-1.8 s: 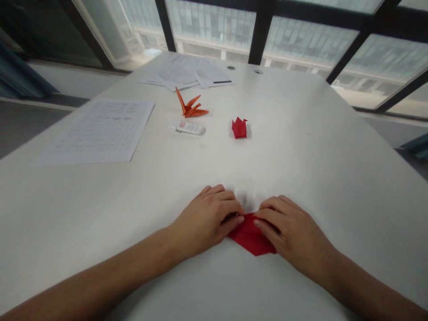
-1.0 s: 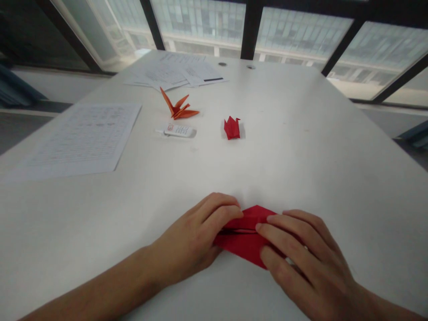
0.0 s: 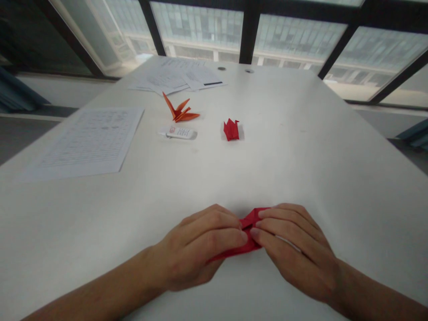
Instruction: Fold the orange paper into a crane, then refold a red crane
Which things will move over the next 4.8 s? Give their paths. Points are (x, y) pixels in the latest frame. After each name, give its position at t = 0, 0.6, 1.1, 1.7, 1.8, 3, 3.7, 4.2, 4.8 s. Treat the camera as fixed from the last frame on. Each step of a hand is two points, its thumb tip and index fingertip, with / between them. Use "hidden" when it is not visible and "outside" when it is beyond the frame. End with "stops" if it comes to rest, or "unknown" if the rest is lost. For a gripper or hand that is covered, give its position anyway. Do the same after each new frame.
partly folded red origami paper: (249, 234) (253, 238) (254, 236) (256, 247) (256, 248) (256, 252) (256, 250) (259, 252) (258, 244)
left hand: (230, 246)/(254, 246) (242, 238)/(241, 200) (241, 231)/(241, 231) (244, 241)/(249, 227) (244, 240)/(253, 224) (248, 245)/(252, 238) (247, 241)/(248, 243) (248, 249)/(249, 249) (245, 250)/(241, 236)
right hand: (266, 243)/(252, 240) (259, 232)/(249, 228) (263, 225)/(253, 224) (261, 231)/(259, 233) (261, 230)/(260, 233) (283, 270)/(261, 256) (284, 260)/(263, 252) (290, 269)/(266, 251) (294, 258)/(275, 241)

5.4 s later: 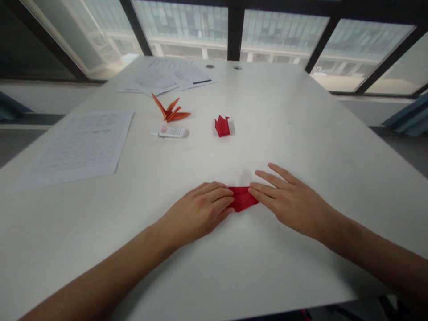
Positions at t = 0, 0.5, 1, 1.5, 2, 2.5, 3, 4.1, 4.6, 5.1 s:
partly folded red origami paper: (241, 197) (236, 196) (236, 194) (238, 194) (238, 196) (232, 194) (234, 195) (236, 198) (238, 187) (238, 185)
left hand: (233, 210)/(237, 203) (232, 209)/(234, 205) (232, 201)/(232, 202) (233, 198)/(230, 203) (232, 197)/(232, 200) (213, 201)/(227, 206) (224, 201)/(230, 195) (227, 199)/(230, 185) (232, 192)/(212, 159) (243, 198)/(231, 184)
right hand: (265, 197)/(250, 192) (243, 210)/(238, 207) (242, 197)/(240, 202) (244, 197)/(243, 202) (244, 197)/(237, 195) (252, 213)/(237, 205) (241, 205)/(237, 198) (240, 207)/(240, 198) (248, 197)/(244, 187) (250, 194)/(250, 192)

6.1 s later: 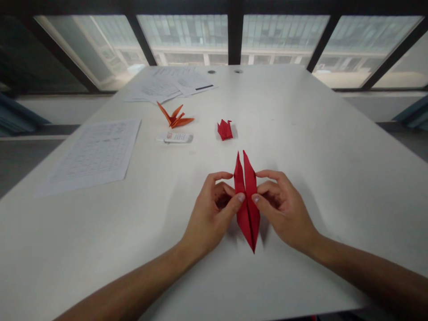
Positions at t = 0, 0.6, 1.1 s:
partly folded red origami paper: (247, 201) (245, 215) (245, 218)
left hand: (243, 192)/(234, 178) (245, 191)/(239, 197) (244, 188)/(241, 195)
right hand: (253, 195)/(254, 175) (250, 196)/(256, 211) (248, 199)/(251, 213)

